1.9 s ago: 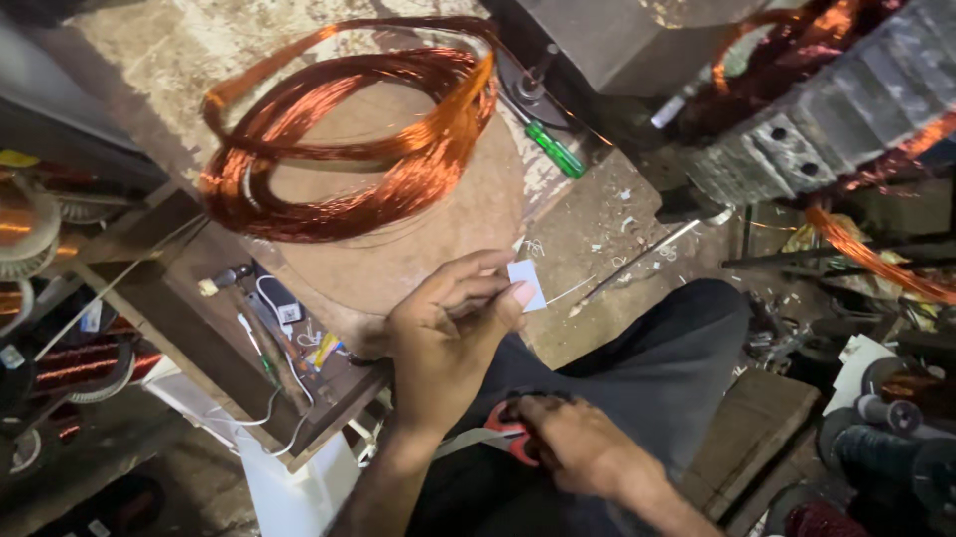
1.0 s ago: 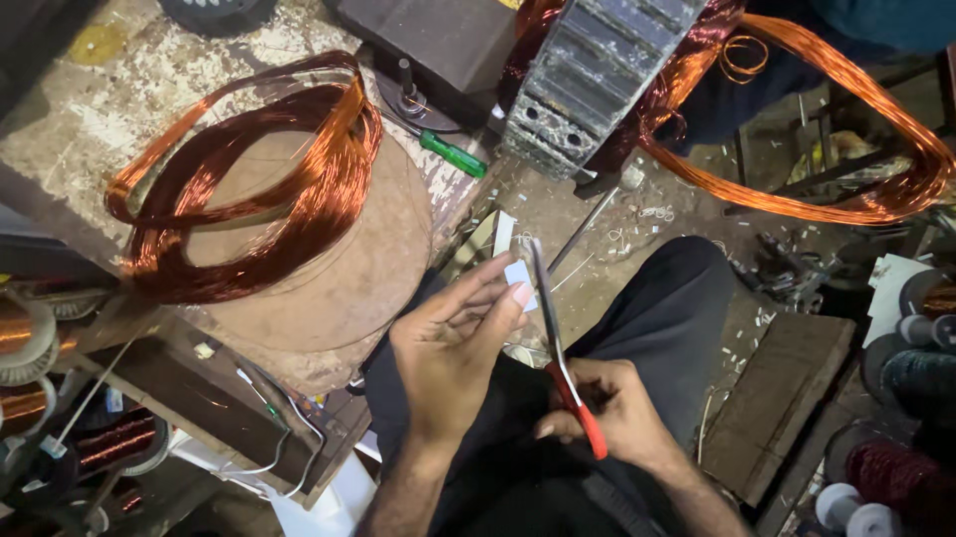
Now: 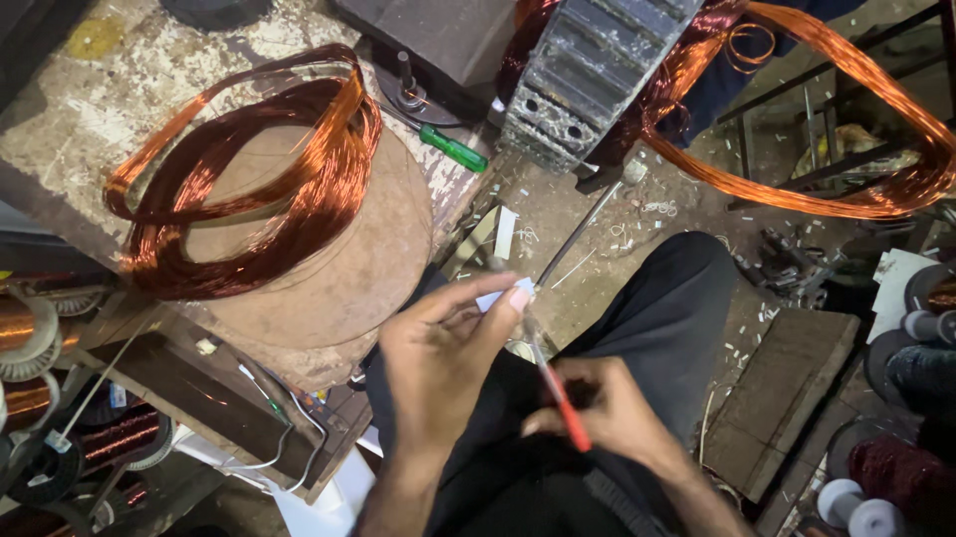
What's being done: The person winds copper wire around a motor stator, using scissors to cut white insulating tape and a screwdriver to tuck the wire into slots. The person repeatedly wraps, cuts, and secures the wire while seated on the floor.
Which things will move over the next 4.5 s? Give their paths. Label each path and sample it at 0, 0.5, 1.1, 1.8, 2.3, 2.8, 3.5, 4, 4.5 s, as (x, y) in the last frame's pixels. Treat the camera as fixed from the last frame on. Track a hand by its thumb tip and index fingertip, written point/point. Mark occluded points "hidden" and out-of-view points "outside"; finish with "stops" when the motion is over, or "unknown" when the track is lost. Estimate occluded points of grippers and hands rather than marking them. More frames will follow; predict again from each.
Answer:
red-handled scissors: (550, 380) (477, 435) stops
small white insulation piece: (505, 294) (537, 316) (541, 319) (560, 301) hidden hidden hidden hidden hidden
ribbed grey motor stator: (597, 67) (597, 67) (597, 67) (597, 67) (593, 54) (592, 55) (571, 58) (567, 58) (579, 59)
bright copper wire loop: (814, 119) (814, 119) (814, 119) (814, 119) (819, 122) (839, 106) (795, 107) (811, 113) (777, 158)
left hand: (517, 301)/(515, 274) (525, 327)/(520, 287) (513, 312)/(524, 296) (516, 282)/(523, 276) (524, 58)/outside (525, 48)/(537, 17) (510, 42)/(505, 13) (507, 41)/(493, 28) (517, 3)/outside
right hand: (530, 427)/(546, 409) (533, 368)/(529, 332) (558, 329)/(551, 306) (591, 307)/(582, 276) (643, 149)/(657, 108) (627, 149)/(642, 81) (626, 145)/(638, 104) (624, 146)/(634, 106) (682, 218)/(727, 200)

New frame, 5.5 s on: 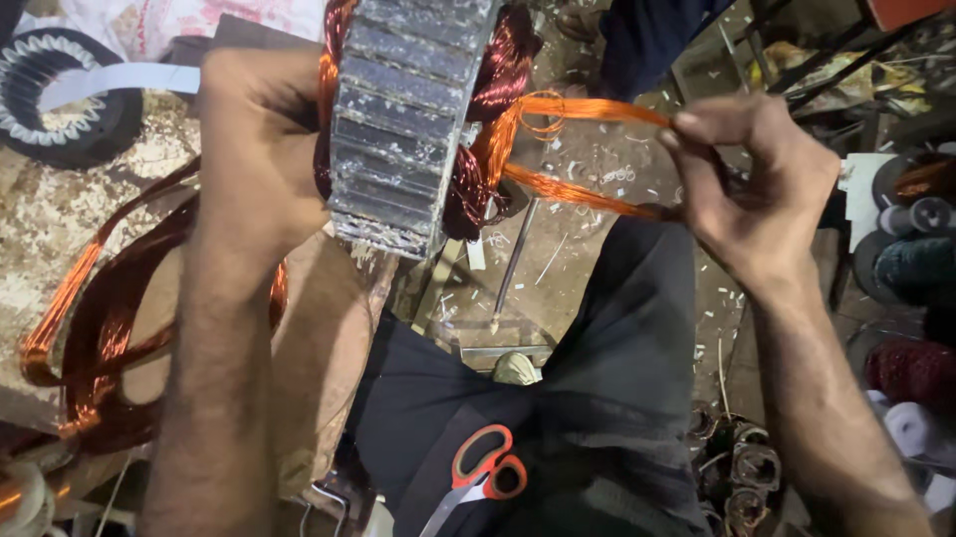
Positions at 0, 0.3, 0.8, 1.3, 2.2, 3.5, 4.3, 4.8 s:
red-handled scissors: (471, 485) (471, 485) (471, 485) (471, 485) (471, 485) (471, 485) (458, 442) (476, 466)
long white insulation strip: (122, 76) (122, 76) (122, 76) (122, 76) (122, 76) (122, 76) (103, 57) (185, 217)
ribbed grey motor stator: (406, 116) (385, 109) (374, 103) (379, 102) (343, 112) (521, 50) stops
bright copper wire loop: (620, 157) (557, 154) (698, 197) (722, 192) (556, 178) (620, 188) stops
left hand: (412, 131)/(403, 116) (390, 130)/(373, 109) (366, 118)/(353, 125) (389, 111)/(382, 113) (310, 66)/(334, 90) (325, 79)/(296, 51) (14, 60)/(16, 16) unknown
right hand: (666, 135)/(677, 121) (569, 159)/(592, 104) (519, 155)/(516, 103) (515, 160)/(514, 106) (568, 149)/(561, 119) (672, 230)/(689, 192) (451, 448)/(426, 449) (517, 447)/(473, 439)

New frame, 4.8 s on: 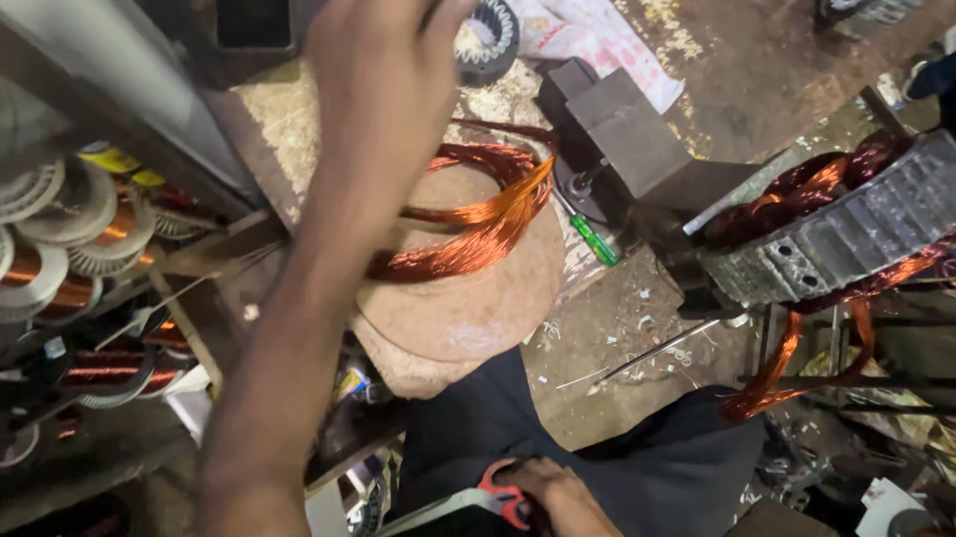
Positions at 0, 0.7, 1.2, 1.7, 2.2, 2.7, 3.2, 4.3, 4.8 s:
red-handled scissors: (490, 500) (564, 459) (481, 437) (489, 430) (575, 466) (587, 490) (527, 521) stops
long white insulation strip: (490, 166) (430, 319) (457, 303) stops
small white insulation piece: hidden hidden hidden hidden (558, 361) (613, 391) (628, 415) (629, 422) (659, 429)
right hand: (529, 511)/(499, 476) (556, 515)/(549, 476) (485, 500)/(481, 466) (487, 478)/(489, 457) (547, 519)/(551, 474) (556, 532)/(575, 511) (547, 532)/(517, 496) (640, 448)/(651, 424) (689, 444)/(684, 425)

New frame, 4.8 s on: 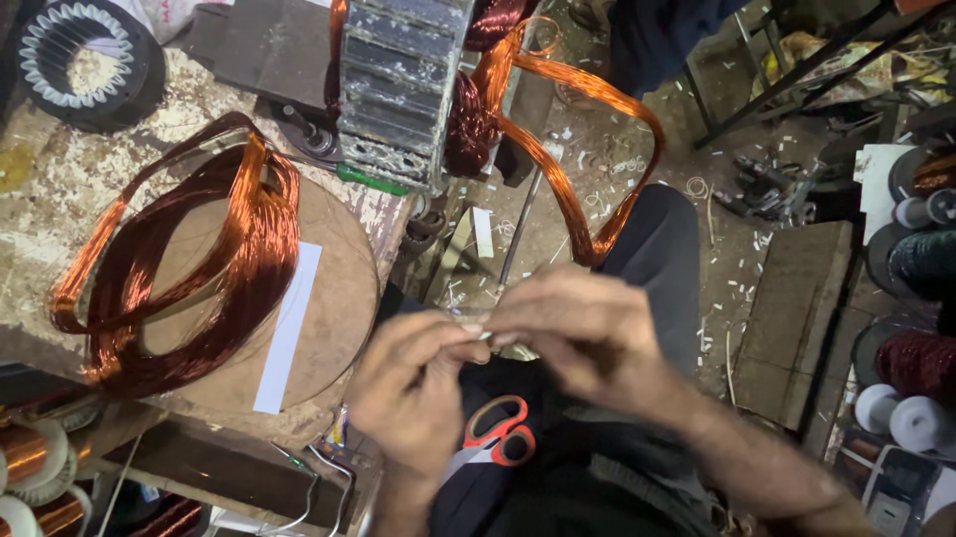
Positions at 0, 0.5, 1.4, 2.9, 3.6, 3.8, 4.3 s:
ribbed grey motor stator: (400, 78) (402, 76) (402, 76) (349, 74) (400, 80) stops
bright copper wire loop: (586, 152) (570, 163) (572, 166) (535, 171) (558, 158) (559, 166) (543, 170)
left hand: (446, 327)/(450, 316) (400, 58)/(383, 2) (406, 74)/(393, 32) (331, 83)/(310, 62) (532, 237)/(538, 217) (536, 252)/(590, 272) (541, 294)/(563, 309)
right hand: (525, 325)/(500, 317) (527, 80)/(536, 47) (537, 82)/(538, 50) (514, 58)/(552, 70) (657, 188)/(627, 177) (642, 225)/(631, 210) (586, 266)/(591, 244)

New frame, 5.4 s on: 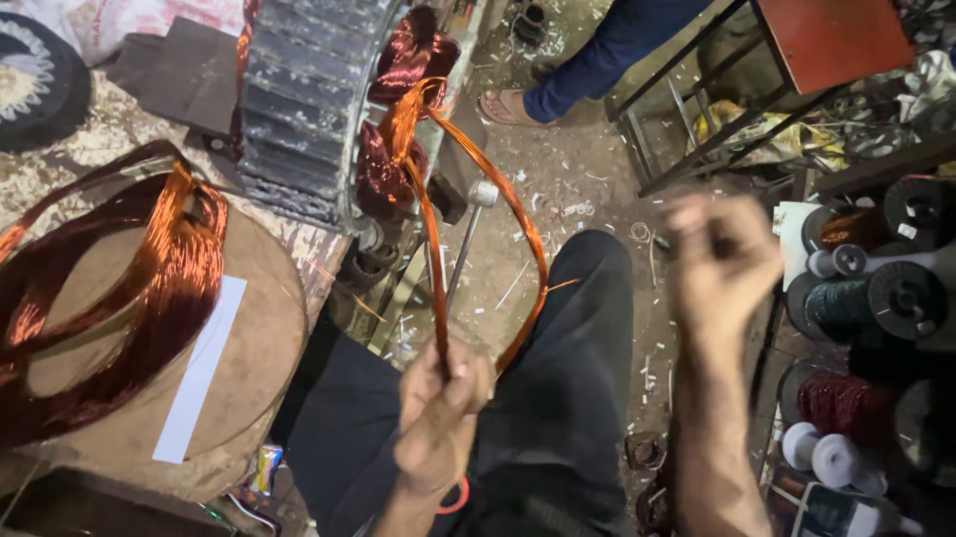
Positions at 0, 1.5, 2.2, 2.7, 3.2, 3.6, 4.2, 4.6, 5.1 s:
ribbed grey motor stator: (314, 97) (314, 97) (314, 97) (326, 98) (340, 112) (353, 113) (353, 113) (337, 117) (342, 132)
bright copper wire loop: (481, 239) (493, 239) (478, 220) (507, 249) (521, 121) (531, 158) (491, 141) (483, 154) (467, 154)
left hand: (456, 382)/(461, 375) (458, 326)/(545, 335) (375, 250)/(501, 253) (292, 95)/(297, 31) (393, 126)/(406, 49) (315, 114)/(317, 60) (241, 147)/(272, 91) (276, 141)/(298, 110) (225, 137)/(249, 113)
right hand: (664, 214)/(654, 222) (634, 211)/(644, 187) (467, 319)/(463, 301) (616, 318)/(605, 341) (537, 181)/(550, 99) (436, 233)/(433, 210) (462, 212)/(442, 169) (444, 216)/(428, 185) (424, 189)/(419, 162)

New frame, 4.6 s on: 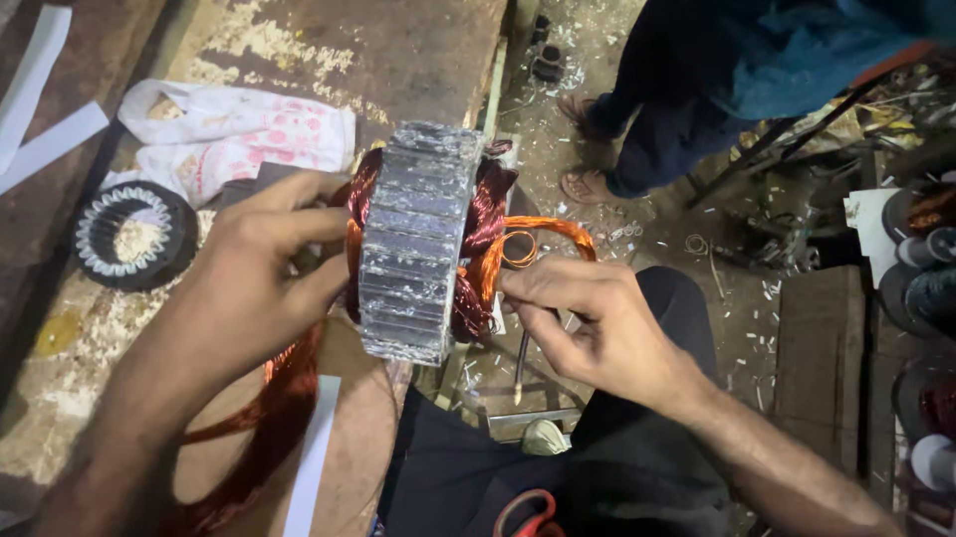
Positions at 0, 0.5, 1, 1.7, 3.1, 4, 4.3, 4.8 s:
ribbed grey motor stator: (418, 243) (416, 244) (417, 240) (412, 238) (383, 236) (395, 246) (395, 238) (374, 244)
bright copper wire loop: (550, 246) (533, 245) (534, 245) (532, 230) (502, 276) (521, 294) (536, 278) (531, 282)
left hand: (365, 267)/(380, 236) (317, 263)/(334, 238) (341, 257)/(342, 228) (364, 274)/(384, 254) (372, 232)/(356, 226) (389, 221)/(387, 200) (409, 235)/(386, 198) (370, 269)/(377, 263)
right hand: (521, 309)/(502, 283) (502, 290)/(493, 267) (506, 286)/(504, 269) (513, 241)/(534, 195) (498, 240)/(499, 205) (473, 238)/(479, 146) (514, 262)/(541, 205) (575, 336)/(578, 331)

